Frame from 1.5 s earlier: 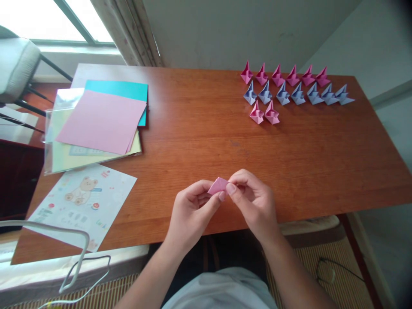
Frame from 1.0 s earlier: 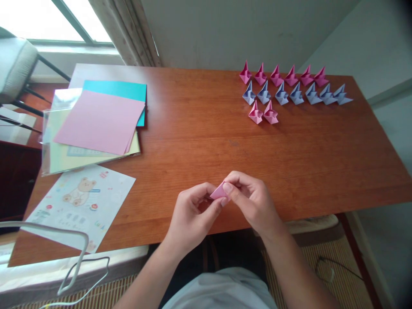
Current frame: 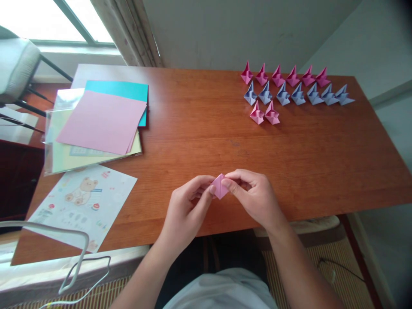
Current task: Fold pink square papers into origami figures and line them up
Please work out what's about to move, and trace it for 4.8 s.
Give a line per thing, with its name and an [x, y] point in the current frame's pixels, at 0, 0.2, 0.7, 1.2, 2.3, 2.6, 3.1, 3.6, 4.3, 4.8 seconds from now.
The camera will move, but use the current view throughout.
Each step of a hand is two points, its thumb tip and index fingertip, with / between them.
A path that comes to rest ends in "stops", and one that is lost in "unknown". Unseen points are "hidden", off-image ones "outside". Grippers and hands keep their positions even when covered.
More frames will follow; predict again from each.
left hand: [217, 190]/[220, 189] [207, 187]/[210, 183] [205, 193]/[215, 187] [209, 194]/[218, 187] [211, 191]/[216, 187] [210, 190]/[216, 188] [212, 187]/[215, 187] [210, 186]/[214, 185] [209, 182]/[212, 181] [210, 182]/[212, 182]
right hand: [222, 182]/[220, 185] [222, 180]/[216, 182] [219, 177]/[216, 179] [224, 191]/[211, 176] [220, 192]/[213, 184] [222, 191]/[217, 190] [219, 184]/[219, 186] [220, 182]/[216, 182] [220, 178]/[218, 182] [219, 177]/[219, 185]

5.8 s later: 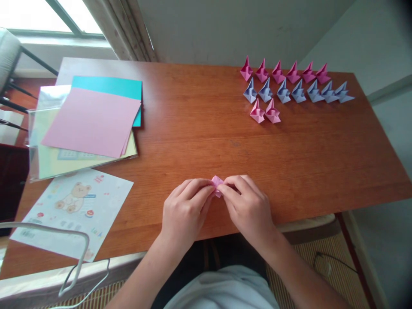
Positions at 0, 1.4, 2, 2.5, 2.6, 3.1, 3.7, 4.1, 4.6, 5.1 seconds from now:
left hand: [214, 193]/[216, 191] [211, 187]/[214, 189] [212, 186]/[213, 189] [210, 182]/[214, 183] [211, 182]/[214, 183] [212, 183]/[215, 182] [215, 185]/[216, 186] [215, 195]/[218, 193] [222, 194]/[218, 188] [223, 191]/[222, 197]
right hand: [222, 189]/[212, 187] [223, 185]/[223, 189] [222, 185]/[225, 192] [221, 180]/[225, 188] [221, 179]/[225, 189] [224, 182]/[223, 188] [225, 185]/[224, 189] [224, 193]/[221, 196] [224, 189]/[225, 181] [225, 186]/[221, 183]

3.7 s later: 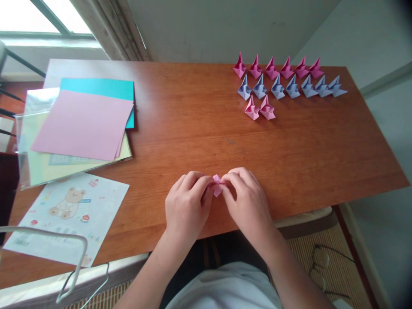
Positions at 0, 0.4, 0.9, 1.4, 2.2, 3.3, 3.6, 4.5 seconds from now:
left hand: [212, 184]/[213, 185] [212, 194]/[216, 192] [219, 193]/[215, 187] [220, 190]/[219, 196] [221, 192]/[219, 196] [217, 188]/[215, 192] [219, 190]/[217, 194] [210, 185]/[209, 186]
right hand: [223, 184]/[221, 188] [221, 191]/[218, 195] [220, 188]/[222, 180] [221, 185]/[217, 182] [219, 184]/[216, 182] [223, 182]/[218, 189] [218, 187]/[221, 199] [215, 189]/[217, 195]

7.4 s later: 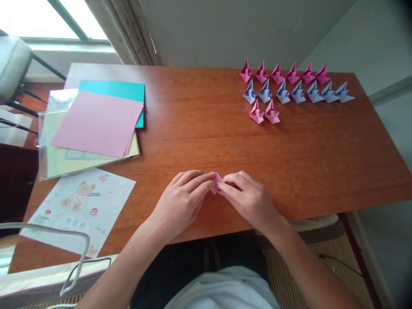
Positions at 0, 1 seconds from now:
left hand: [206, 191]/[218, 182] [213, 183]/[217, 182]
right hand: [223, 192]/[215, 189] [220, 182]/[220, 185]

